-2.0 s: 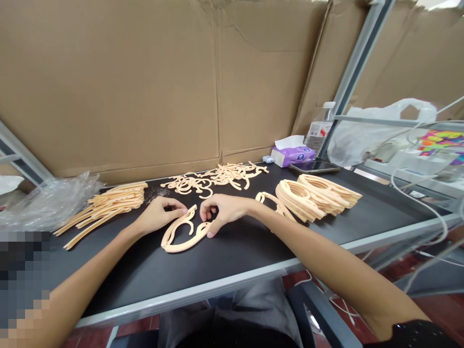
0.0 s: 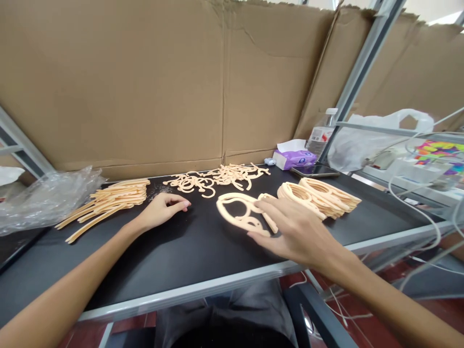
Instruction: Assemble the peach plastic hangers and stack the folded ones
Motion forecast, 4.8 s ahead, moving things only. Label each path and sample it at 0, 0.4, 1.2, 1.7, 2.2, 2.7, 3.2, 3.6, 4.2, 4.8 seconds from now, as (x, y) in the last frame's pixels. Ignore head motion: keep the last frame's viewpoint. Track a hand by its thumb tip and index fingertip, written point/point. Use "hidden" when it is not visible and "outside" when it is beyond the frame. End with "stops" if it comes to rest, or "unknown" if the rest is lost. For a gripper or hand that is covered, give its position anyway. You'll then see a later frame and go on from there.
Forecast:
folded peach plastic hanger: (245, 214) (274, 207) stops
peach plastic hanger hook: (208, 192) (208, 192) (208, 192) (208, 192) (208, 192) (207, 194) (207, 195) (201, 205) (201, 208) (198, 205)
curved peach hanger arm: hidden hidden hidden hidden hidden hidden (140, 200) (164, 204) (173, 207) (173, 211)
left hand: (190, 203)/(189, 210) (191, 204)/(189, 210) (191, 206)/(191, 209) (191, 207)/(191, 209) (190, 207)/(191, 208) (136, 199)/(138, 193) (144, 200)/(148, 199) (175, 205)/(176, 206) (170, 209)/(174, 208) (181, 209)/(180, 207)
right hand: (254, 228)/(254, 211) (276, 214)/(285, 204) (273, 217)/(283, 214) (274, 220)/(284, 223) (275, 217)/(282, 220) (210, 207)/(212, 205) (212, 200)/(213, 202) (208, 206)/(204, 210) (214, 206)/(203, 208) (202, 206)/(203, 210)

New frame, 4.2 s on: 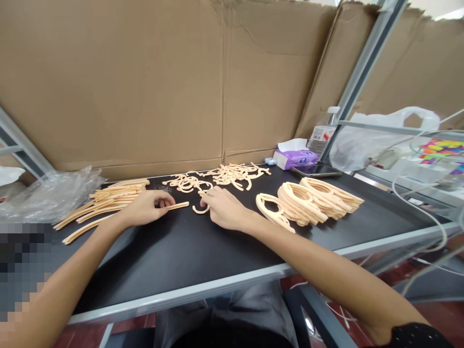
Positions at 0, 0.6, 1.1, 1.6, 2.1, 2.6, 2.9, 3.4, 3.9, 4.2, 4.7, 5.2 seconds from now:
peach plastic hanger hook: (201, 208) (198, 205) (198, 193) (188, 192) (170, 182) (178, 189) (179, 193) (186, 191) (184, 190) (186, 191) (174, 195) (178, 207)
curved peach hanger arm: (173, 207) (172, 211) (177, 213) (178, 213) (180, 209) (197, 202) (196, 203) (196, 200) (208, 201) (209, 201) (211, 199) (212, 197)
left hand: (169, 209)/(174, 208) (180, 209)/(180, 207) (187, 215)/(189, 207) (190, 206)/(188, 207) (181, 198)/(178, 199) (183, 202)/(181, 203) (184, 204)/(181, 206) (190, 203)/(187, 204) (191, 203)/(189, 198) (192, 207)/(189, 206) (190, 208)/(185, 207) (190, 209)/(191, 211)
right hand: (213, 206)/(203, 208) (201, 207)/(202, 210) (201, 190)/(195, 191) (199, 191)/(192, 195) (200, 213)/(193, 211) (207, 193)/(199, 192) (207, 186)/(200, 187) (197, 188)/(197, 194) (201, 209)/(197, 206) (202, 208)/(196, 207) (205, 207)/(201, 209) (206, 204)/(202, 205)

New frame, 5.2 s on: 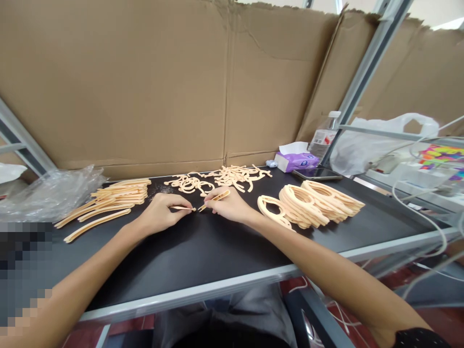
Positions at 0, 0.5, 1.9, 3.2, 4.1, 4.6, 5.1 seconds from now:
peach plastic hanger hook: (180, 207) (188, 211) (193, 212) (185, 206) (189, 210) (189, 210) (187, 204)

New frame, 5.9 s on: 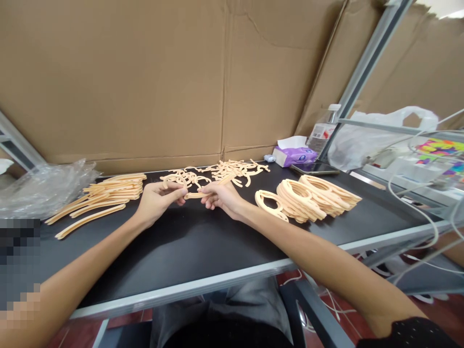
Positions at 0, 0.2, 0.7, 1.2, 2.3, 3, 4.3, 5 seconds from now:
peach plastic hanger hook: (173, 183) (171, 176) (195, 175) (197, 173) (202, 178) (193, 199) (146, 153) (172, 167)
curved peach hanger arm: (208, 191) (209, 187) (210, 185) (209, 185) (211, 185) (206, 188) (167, 176) (162, 191)
curved peach hanger arm: (88, 217) (88, 217) (88, 217) (88, 217) (102, 213) (186, 209) (184, 208) (186, 196)
left hand: (188, 192)/(185, 192) (192, 199)/(188, 196) (194, 197)/(195, 201) (183, 191)/(188, 185) (118, 199)/(111, 201) (193, 203)/(200, 200) (176, 179)/(176, 173) (181, 195)/(178, 184)
right hand: (201, 192)/(201, 193) (202, 187)/(202, 187) (196, 186)/(202, 185) (199, 185)/(205, 180) (205, 191)/(206, 183) (202, 194)/(199, 191) (188, 201)/(192, 198) (203, 192)/(201, 198)

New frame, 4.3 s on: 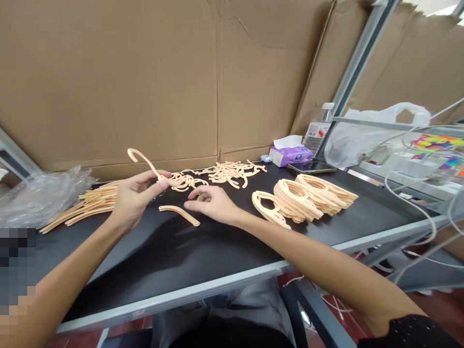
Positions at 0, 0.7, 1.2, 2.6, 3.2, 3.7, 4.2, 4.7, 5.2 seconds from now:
peach plastic hanger hook: (140, 159) (168, 171) (171, 176) (185, 212) (186, 210) (189, 207) (182, 194) (170, 174) (179, 176)
curved peach hanger arm: (162, 181) (158, 195) hidden hidden hidden hidden hidden (159, 185) (174, 197)
curved peach hanger arm: (181, 212) (182, 200) (197, 191) (206, 189) (206, 191) (208, 192) (207, 190) (206, 189) (197, 200)
left hand: (171, 183)/(171, 177) (177, 199)/(174, 188) (185, 204)/(178, 204) (182, 207)/(191, 207) (183, 208)/(191, 207) (185, 211)/(191, 211) (182, 206)/(186, 208) (177, 192)/(179, 193) (184, 197)/(184, 200)
right hand: (184, 205)/(189, 201) (199, 195)/(198, 201) (192, 182)/(199, 189) (198, 194)/(194, 196) (197, 198)/(193, 198) (198, 200)/(193, 201) (194, 199)/(193, 199) (209, 173)/(217, 165) (199, 200)/(197, 206)

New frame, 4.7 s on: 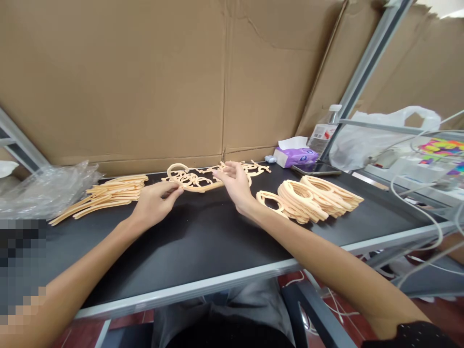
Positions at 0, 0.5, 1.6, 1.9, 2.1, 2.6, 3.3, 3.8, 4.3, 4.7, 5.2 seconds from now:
peach plastic hanger hook: (177, 171) (185, 173) (185, 182) (184, 182) (184, 182) (184, 182) (184, 182) (169, 191) (152, 201) (155, 196) (153, 197)
curved peach hanger arm: (165, 182) (180, 194) (182, 202) (168, 209) (168, 209) (168, 209) (168, 209) (160, 211) (143, 212) stops
curved peach hanger arm: (212, 187) (202, 198) (199, 200) (213, 204) (213, 204) (213, 204) (213, 204) (217, 205) (205, 202) (206, 207) (205, 207)
left hand: (183, 189)/(184, 190) (190, 194)/(189, 198) (186, 201)/(184, 201) (187, 221)/(190, 223) (187, 236)/(192, 226) (186, 237)/(193, 224) (184, 228)/(191, 220) (212, 207)/(217, 206) (197, 205)/(201, 207) (203, 208)/(200, 211) (205, 208)/(200, 211)
right hand: (215, 171)/(222, 164) (204, 197)/(202, 203) (194, 216)/(196, 214) (192, 226)/(195, 224) (194, 230)/(197, 226) (192, 243)/(193, 220) (192, 243)/(192, 221) (195, 242)/(198, 240) (232, 180)/(230, 182) (235, 187)/(232, 186) (236, 187)/(232, 183)

